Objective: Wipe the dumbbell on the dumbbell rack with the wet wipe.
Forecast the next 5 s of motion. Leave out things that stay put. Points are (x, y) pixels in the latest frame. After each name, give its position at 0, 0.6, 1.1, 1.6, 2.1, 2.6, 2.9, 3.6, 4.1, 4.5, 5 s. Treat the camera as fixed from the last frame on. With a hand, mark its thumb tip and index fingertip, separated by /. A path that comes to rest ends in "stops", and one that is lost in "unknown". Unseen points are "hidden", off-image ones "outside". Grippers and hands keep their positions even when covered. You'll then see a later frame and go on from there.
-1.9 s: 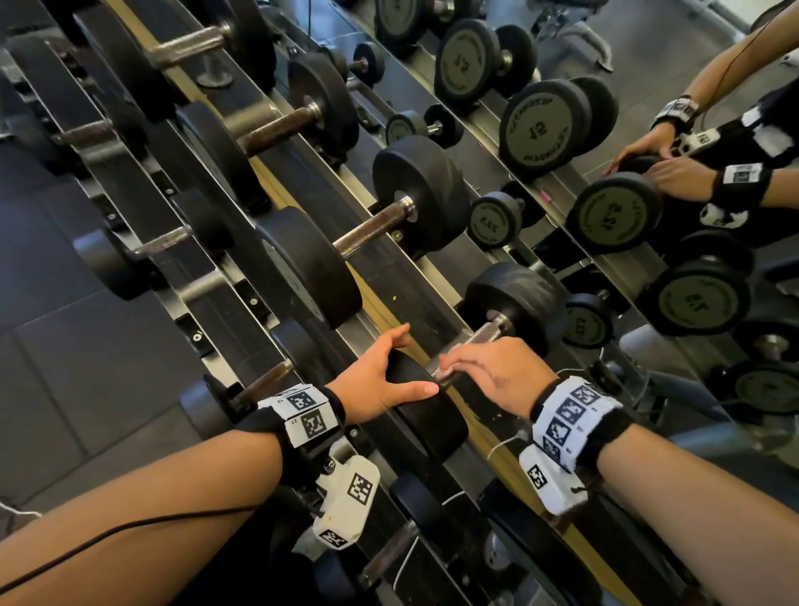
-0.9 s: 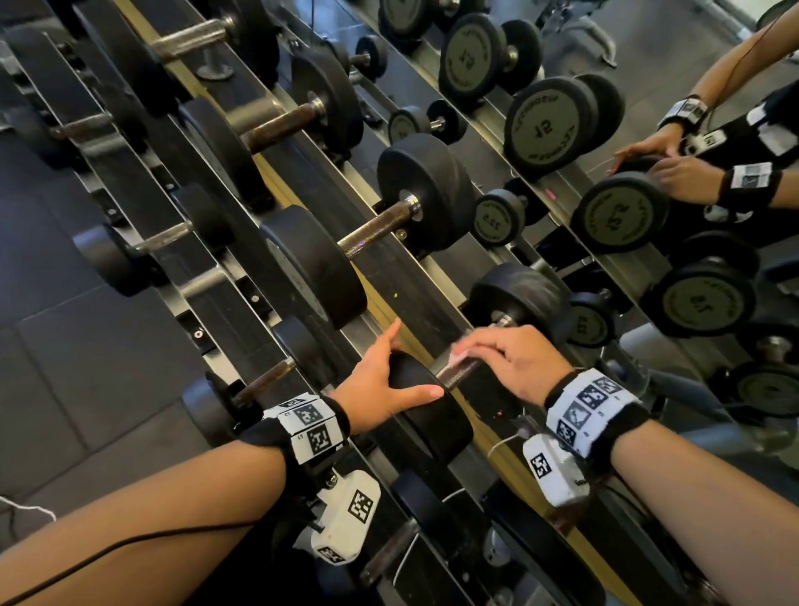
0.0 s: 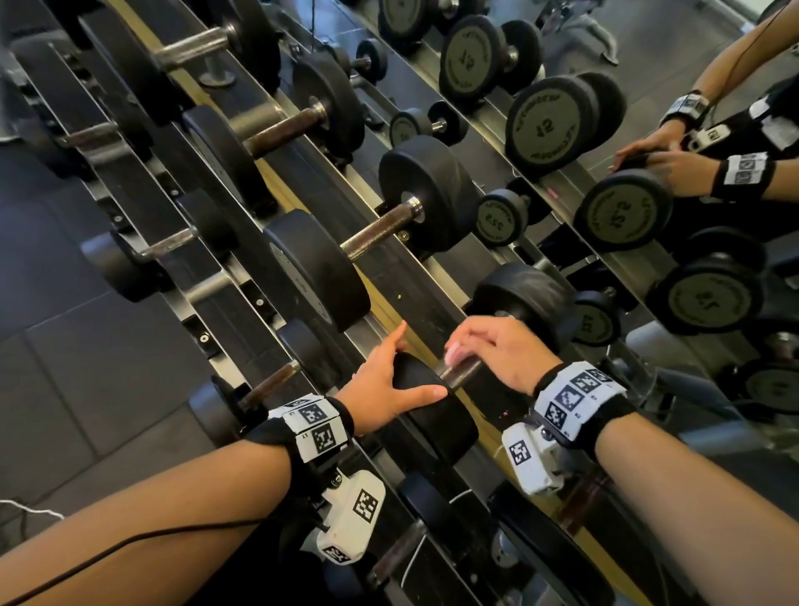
pink wet wipe: (452, 354) (456, 376) (474, 355) (469, 392) (659, 493) (660, 517) (646, 500) (630, 496) (640, 509) (633, 550) (605, 539)
left hand: (443, 395)/(403, 325) (442, 394)/(404, 325) (443, 396)/(410, 330) (435, 393)/(406, 333) (550, 471)/(557, 409) (609, 588)/(558, 471) (605, 592)/(546, 476) (601, 584)/(547, 488) (598, 582)/(550, 488) (596, 582)/(550, 496) (611, 594)/(551, 500)
right hand: (457, 339)/(446, 355) (462, 367)/(452, 377) (488, 374)/(463, 358) (461, 392)/(458, 394) (662, 475)/(655, 478) (660, 504)/(659, 512) (645, 491)/(629, 491) (625, 495)/(610, 492) (639, 505)/(621, 502) (631, 535)/(620, 532) (604, 543)/(587, 539)

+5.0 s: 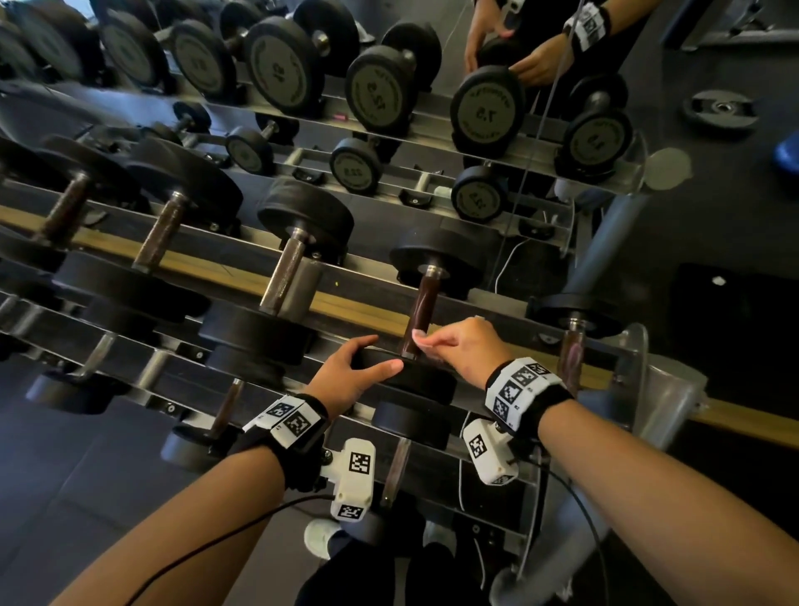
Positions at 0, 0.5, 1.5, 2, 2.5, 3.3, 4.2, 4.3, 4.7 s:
pink wet wipe: (422, 339) (432, 280) (402, 337) (405, 285) (409, 310) (410, 300) (410, 303) (399, 335) (405, 326)
left hand: (402, 367)/(381, 339) (399, 366)/(380, 337) (397, 366)/(368, 330) (396, 366)/(366, 329) (396, 365)/(361, 327) (394, 366)/(362, 327) (391, 366)/(352, 341) stops
right hand: (416, 341)/(415, 348) (428, 279)/(427, 284) (403, 343)/(398, 344) (407, 281)/(387, 269) (426, 315)/(407, 305) (427, 310)/(408, 318) (428, 313)/(399, 309) (422, 342)/(395, 345) (421, 331)/(395, 329)

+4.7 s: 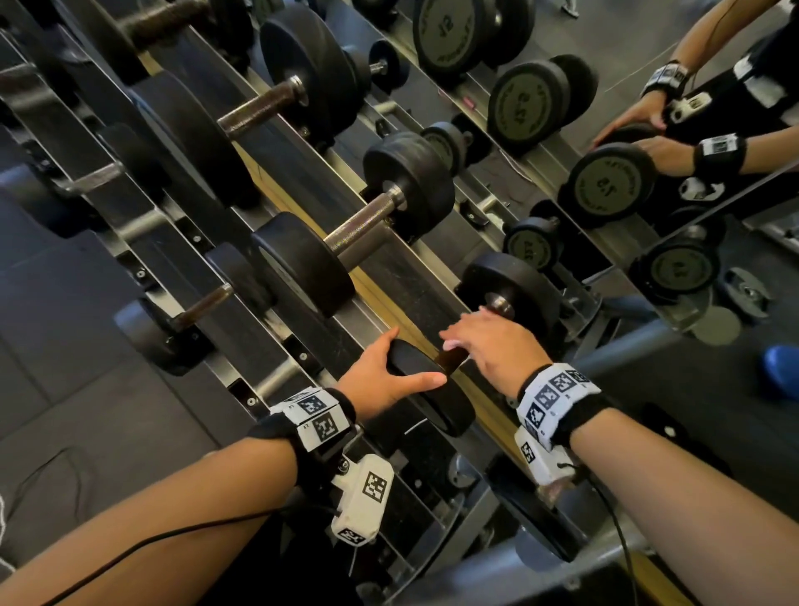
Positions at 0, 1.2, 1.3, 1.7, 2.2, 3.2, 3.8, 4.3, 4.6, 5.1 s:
pink wet wipe: (451, 341) (452, 341) (475, 327) (499, 361) (492, 350) (472, 370) (475, 374) (494, 349) (477, 378) (465, 378)
left hand: (442, 381)/(396, 327) (442, 383)/(400, 327) (443, 382)/(402, 323) (442, 383)/(425, 320) (442, 383)/(429, 325) (438, 380)/(433, 328) stops
right hand: (464, 355)/(439, 338) (477, 361)/(439, 344) (493, 358)/(456, 331) (503, 355)/(497, 337) (493, 331)/(491, 342) (474, 360)/(483, 362) (473, 376)/(486, 372) (488, 343)/(495, 336) (474, 372)/(478, 371) (462, 379)/(467, 378)

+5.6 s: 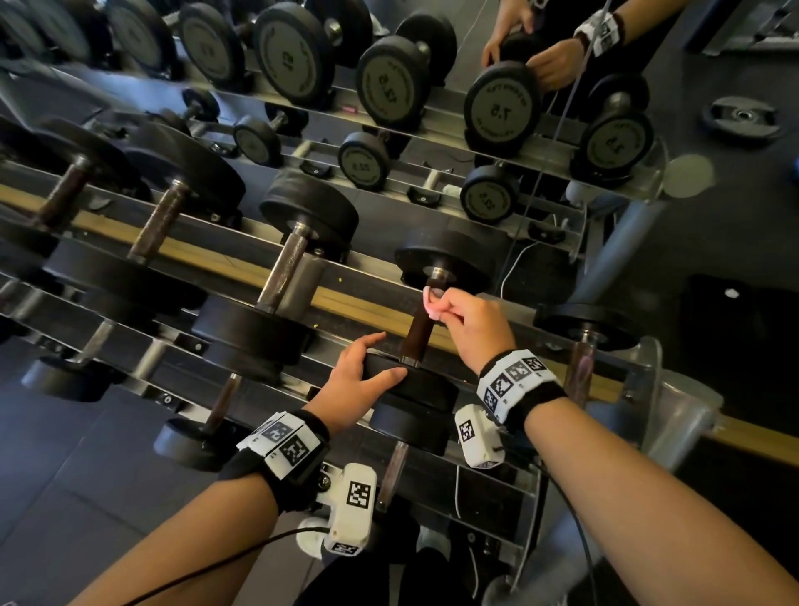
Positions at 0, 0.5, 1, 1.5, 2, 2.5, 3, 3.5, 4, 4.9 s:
pink wet wipe: (432, 302) (419, 340) (536, 362) (635, 400) (627, 365) (603, 407) (608, 374) (603, 434) (625, 367) (585, 356)
left hand: (400, 373)/(387, 334) (401, 370)/(382, 332) (436, 366)/(439, 311) (557, 435)/(531, 385) (564, 441)/(522, 403) (557, 442)/(530, 419) (558, 442)/(535, 421) (559, 439)/(540, 418) (563, 443)/(517, 407) (563, 442)/(522, 411)
right hand: (434, 314)/(430, 315) (420, 352)/(421, 356) (554, 367)/(549, 354) (649, 398)/(651, 394) (628, 358)/(641, 364) (600, 410)/(583, 422) (605, 383)/(585, 377) (602, 439)/(596, 438) (627, 359)/(610, 356) (591, 375)/(568, 361)

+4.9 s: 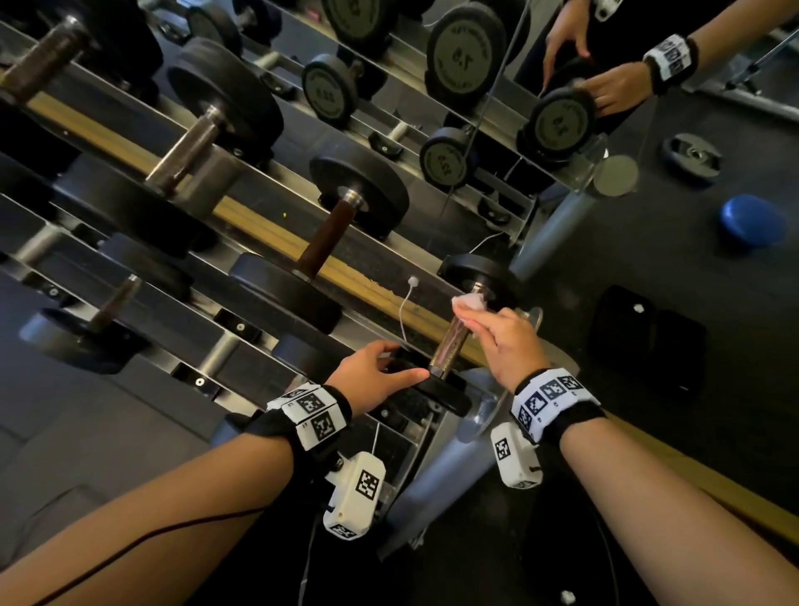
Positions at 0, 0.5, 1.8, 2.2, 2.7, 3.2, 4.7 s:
pink wet wipe: (468, 304) (471, 290) (438, 355) (467, 302) (485, 336) (472, 343) (477, 311)
left hand: (423, 373)/(401, 345) (424, 374)/(399, 344) (424, 377)/(401, 353) (424, 377)/(400, 356) (426, 375)/(408, 355) (424, 374)/(410, 356) (493, 340)/(476, 292)
right hand: (468, 321)/(453, 306) (473, 300)/(457, 292) (442, 366)/(425, 366) (472, 314)/(454, 304) (494, 343)/(483, 338) (474, 342)/(465, 331) (492, 304)/(491, 304)

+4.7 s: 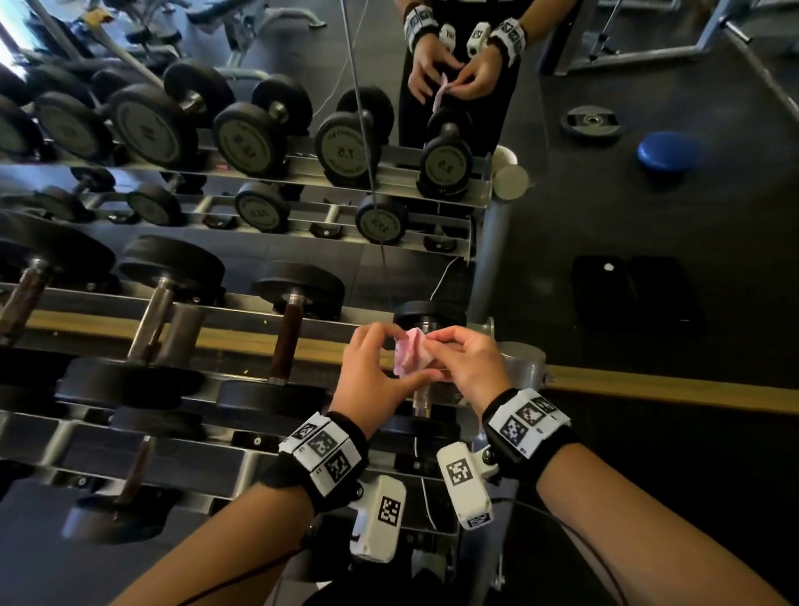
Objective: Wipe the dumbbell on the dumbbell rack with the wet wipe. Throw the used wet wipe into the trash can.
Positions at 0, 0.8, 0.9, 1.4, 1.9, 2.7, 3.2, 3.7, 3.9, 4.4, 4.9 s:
pink wet wipe: (413, 352) (411, 365) (409, 370) (392, 361) (409, 349) (413, 354) (400, 402) (406, 363) (403, 379) (396, 350) (404, 393)
left hand: (433, 371)/(406, 338) (416, 359)/(414, 356) (414, 368)/(412, 359) (392, 355)/(396, 357) (411, 336)/(415, 331) (418, 358)/(428, 350) (410, 395)/(418, 400) (417, 353)/(423, 352) (401, 372)/(412, 369) (401, 334)/(403, 328) (407, 386)/(417, 382)
right hand: (424, 341)/(424, 341) (415, 352)/(420, 344) (411, 357)/(418, 349) (415, 360)/(415, 349) (428, 423)/(427, 412) stops

